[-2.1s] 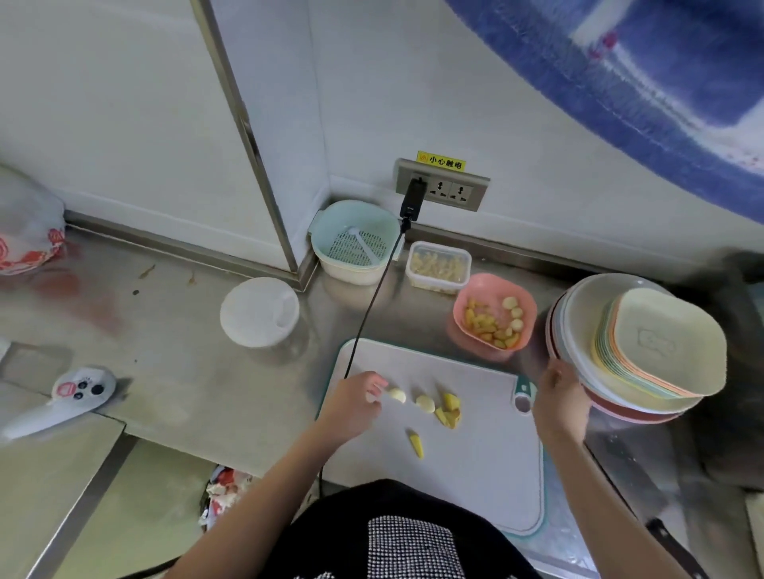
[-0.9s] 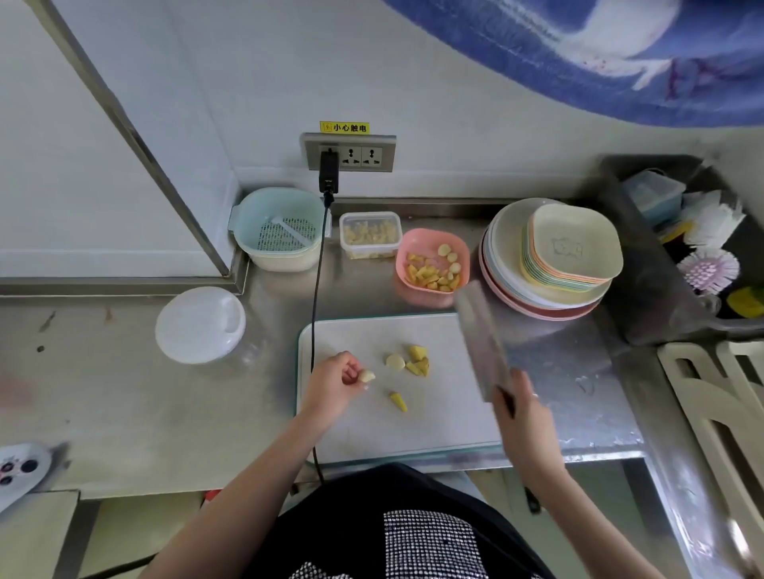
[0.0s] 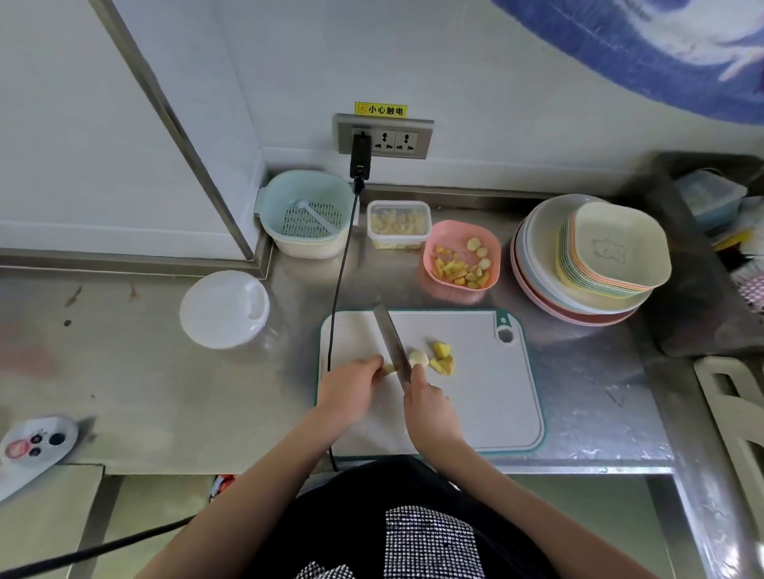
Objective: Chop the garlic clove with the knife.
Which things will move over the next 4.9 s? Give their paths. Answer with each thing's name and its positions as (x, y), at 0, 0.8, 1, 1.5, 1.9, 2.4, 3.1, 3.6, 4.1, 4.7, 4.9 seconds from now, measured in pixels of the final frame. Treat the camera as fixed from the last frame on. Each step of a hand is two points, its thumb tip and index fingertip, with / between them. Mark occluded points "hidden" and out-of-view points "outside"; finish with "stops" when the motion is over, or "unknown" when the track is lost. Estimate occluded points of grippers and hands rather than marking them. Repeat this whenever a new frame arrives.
cleaver with black handle: (395, 349) (386, 349) (392, 346) (384, 348) (396, 349) (375, 354) (397, 343) (418, 338) (436, 345) (462, 345) (472, 350)
small peeled garlic clove: (387, 369) (386, 369) (385, 368) (383, 370) (383, 370) (369, 381) hidden hidden (384, 357) (420, 341) (423, 338)
left hand: (379, 367)/(377, 370) (372, 372)/(376, 368) (369, 376)/(378, 366) (377, 372)/(377, 368) (367, 377)/(374, 368) (367, 379)/(360, 383) (369, 373)/(361, 380) (385, 324)/(409, 332) (379, 345)/(386, 335) (416, 363)/(424, 347) (415, 362)/(418, 346)
right hand: (413, 387)/(413, 374) (409, 386)/(407, 377) (410, 377)/(411, 367) (404, 386)/(405, 382) (411, 382)/(414, 368) (404, 391)/(402, 387) (414, 375)/(415, 371) (424, 358)/(424, 365) (450, 369)/(443, 372) (473, 372)/(478, 386) (482, 380)/(488, 395)

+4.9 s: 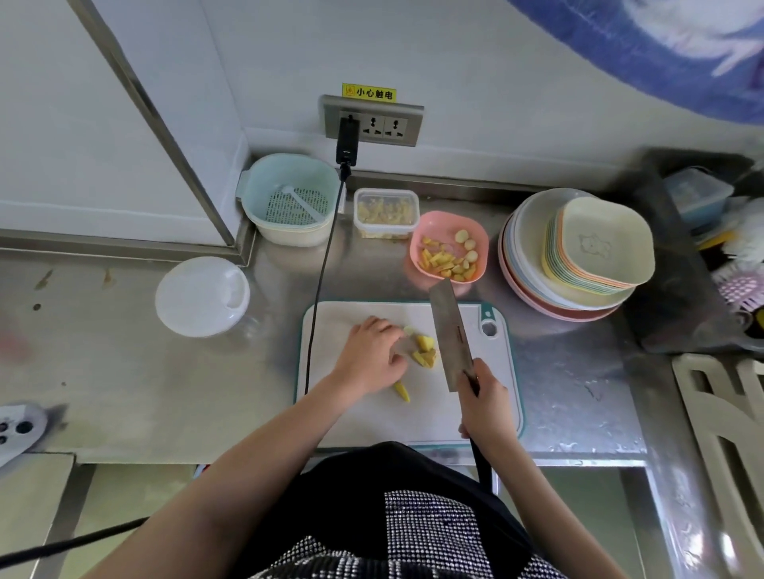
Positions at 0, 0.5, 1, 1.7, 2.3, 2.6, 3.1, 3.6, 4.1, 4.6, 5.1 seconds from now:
cleaver with black handle: (454, 344) (452, 340) (427, 349) (423, 346) (428, 346) (437, 348) (435, 350) (387, 363) (403, 353) (368, 350) (358, 344)
small peeled garlic clove: (407, 331) (407, 331) (407, 331) (369, 359) (387, 333) (390, 333) stops
round peeled garlic clove: (398, 355) (388, 360) (388, 360) (388, 360) (386, 360) (380, 354) (381, 351) (359, 369) stops
left hand: (398, 355)/(402, 338) (379, 339)/(385, 324) (362, 308)/(362, 306) (364, 368)/(367, 357) (385, 362)/(390, 342) (384, 362)/(377, 350) (380, 357)/(379, 344) (354, 379)/(349, 366) (354, 378)/(346, 370) (355, 370)/(346, 370) (354, 369)/(346, 375)
right hand: (464, 373)/(469, 389) (470, 377)/(473, 384) (451, 384)/(463, 354) (439, 376)/(448, 359) (445, 379)/(452, 365) (453, 379)/(460, 365) (452, 385)/(458, 370) (416, 408)/(412, 377) (420, 373)/(413, 365) (389, 375)/(387, 377) (382, 376)/(385, 376)

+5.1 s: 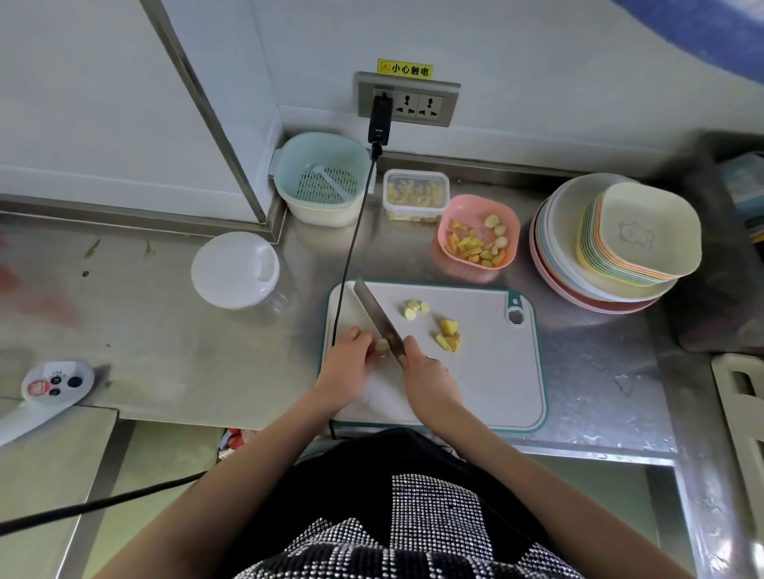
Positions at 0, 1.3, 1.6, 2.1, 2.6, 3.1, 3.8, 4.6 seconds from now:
cleaver with black handle: (382, 324) (391, 317) (382, 321) (386, 323) (380, 324) (381, 326) (506, 340) (502, 336)
round peeled garlic clove: (382, 346) (382, 340) (376, 342) (376, 342) (370, 345) (381, 345) (399, 344) (398, 328)
black power cable: (341, 291) (341, 291) (341, 291) (341, 291) (341, 291) (341, 291) (341, 291) (303, 285)
left hand: (377, 349)/(369, 354) (370, 346)/(369, 347) (369, 348)/(369, 347) (371, 346)/(368, 348) (367, 351)/(367, 351) (370, 354)/(367, 354) (384, 340)/(392, 331) (319, 332)/(328, 310)
right hand: (405, 356)/(408, 357) (410, 350)/(412, 353) (403, 354)/(408, 356) (407, 356)/(413, 358) (405, 358)/(410, 359) (406, 358)/(410, 362) (512, 365)/(511, 384) (508, 360)/(509, 380)

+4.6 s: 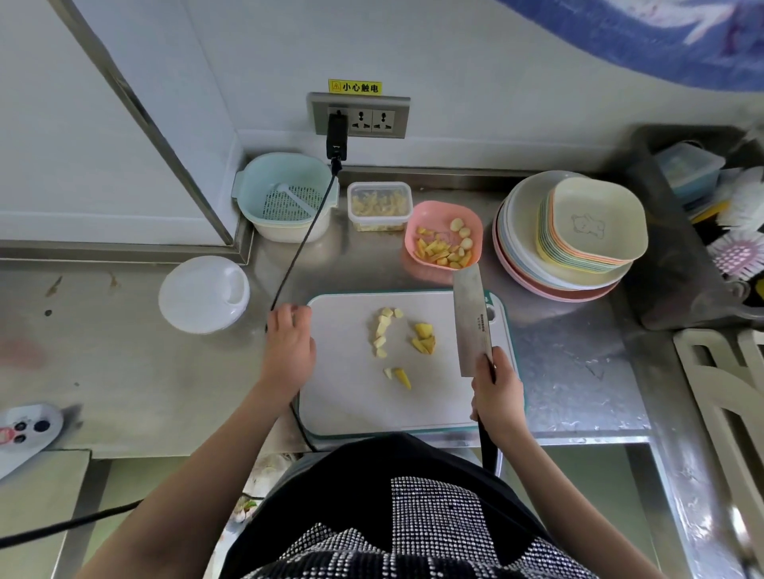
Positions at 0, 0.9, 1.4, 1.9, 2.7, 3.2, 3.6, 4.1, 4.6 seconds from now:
cleaver with black handle: (474, 333) (467, 337) (443, 336) (396, 342) (429, 327) (404, 342) (359, 348) (350, 351) (357, 345)
thick yellow ginger chunk: (423, 330) (407, 331) (399, 332) (362, 358) (361, 372) (358, 370) (355, 372) stops
black power cable: (275, 302) (304, 306) stops
left hand: (296, 348)/(303, 325) (428, 338)/(439, 318) (394, 340)/(404, 319) (334, 358)/(348, 334) (356, 361)/(351, 345) (344, 355)/(354, 340) (358, 380)/(345, 371) (355, 376)/(346, 379) (351, 375)/(347, 376)
right hand: (481, 356)/(484, 375) (476, 362)/(477, 381) (455, 363)/(460, 380) (415, 368)/(418, 385) (440, 354)/(440, 369) (419, 369)/(422, 382) (386, 380)/(388, 380) (391, 393)/(382, 383) (378, 371)/(383, 374)

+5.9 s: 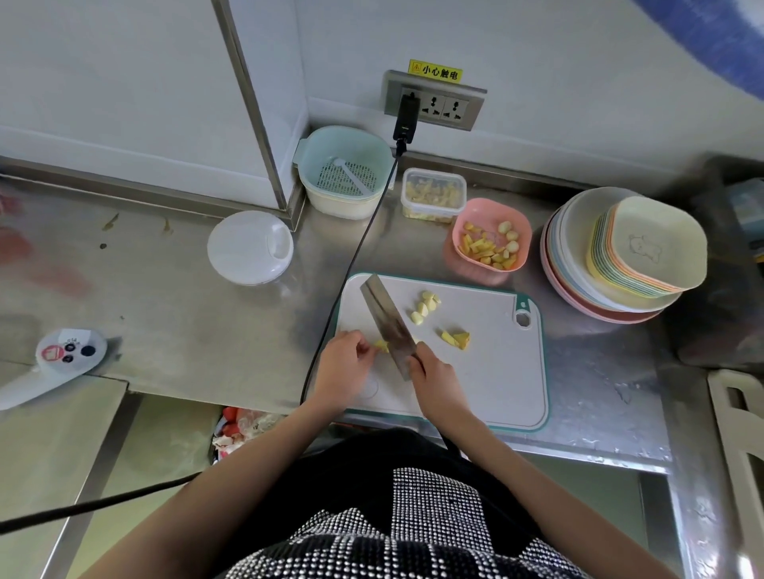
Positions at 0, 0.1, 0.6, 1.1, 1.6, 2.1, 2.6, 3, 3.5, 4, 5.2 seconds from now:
cleaver with black handle: (392, 330) (393, 330) (426, 328) (459, 336) (437, 332) (461, 334) (484, 337) (439, 338) (415, 325) (453, 323) (439, 330)
thick yellow ginger chunk: (381, 346) (383, 346) (392, 344) (395, 347) (389, 318) (391, 321) (384, 310) stops
long yellow ginger piece: (431, 365) (431, 365) (431, 365) (431, 365) (431, 365) (431, 365) (431, 363) (415, 342) stops
left hand: (377, 347)/(366, 355) (370, 348)/(363, 355) (381, 351)/(382, 342) (393, 360)/(391, 353) (384, 325)/(388, 317) (387, 325)/(387, 318) (416, 370)/(421, 363) (379, 334)/(383, 331) (365, 340)/(370, 334) (408, 352)/(408, 345) (378, 335)/(391, 323)
right hand: (412, 359)/(416, 367) (415, 359)/(415, 364) (439, 357)/(439, 367) (465, 365)/(468, 383) (450, 364)/(448, 374) (469, 365)/(471, 385) (489, 366)/(490, 386) (453, 367)/(454, 378) (438, 368)/(439, 369) (466, 353)/(468, 367) (458, 368)/(460, 370)

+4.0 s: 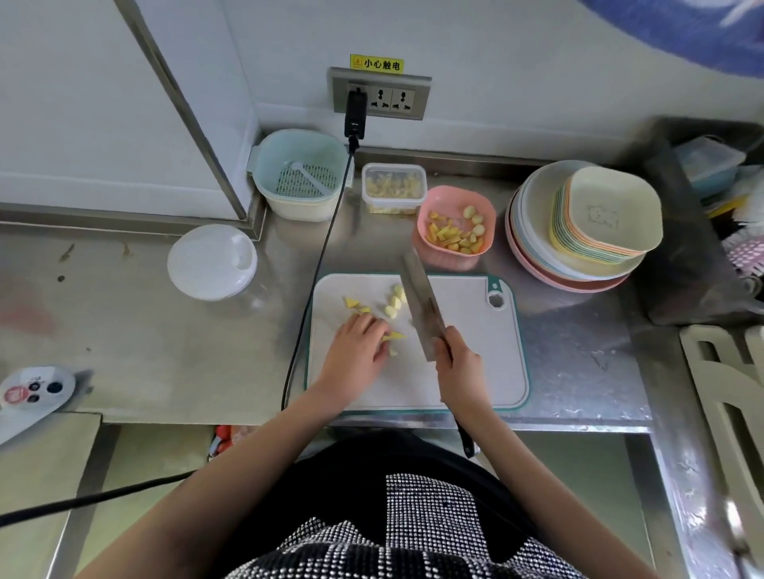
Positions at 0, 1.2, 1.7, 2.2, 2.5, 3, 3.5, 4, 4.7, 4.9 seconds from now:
cleaver with black handle: (424, 313) (413, 321) (443, 315) (478, 327) (452, 324) (438, 322) (436, 321) (460, 324) (459, 342) (460, 342)
long yellow ginger piece: (393, 337) (397, 336) (407, 333) (407, 332) (408, 332) (408, 331) hidden hidden hidden hidden
angular yellow ginger piece: (433, 328) (433, 328) (437, 329) (441, 331) (449, 333) (449, 333) (449, 333) (449, 333) hidden hidden
left hand: (384, 346)/(384, 340) (353, 334)/(365, 320) (387, 338)/(394, 328) (441, 335)/(439, 319) (416, 310)/(403, 321) (401, 323)/(390, 333) (411, 327)/(399, 336) (411, 336)/(404, 340) (460, 314)/(465, 281) (461, 313)/(464, 281)
right hand: (440, 340)/(442, 354) (436, 356)/(438, 358) (461, 349)/(464, 363) (490, 358)/(493, 376) (470, 356)/(473, 369) (459, 359)/(461, 366) (459, 364)/(460, 364) (480, 354)/(484, 366) (470, 359)/(474, 364) (472, 358)/(475, 361)

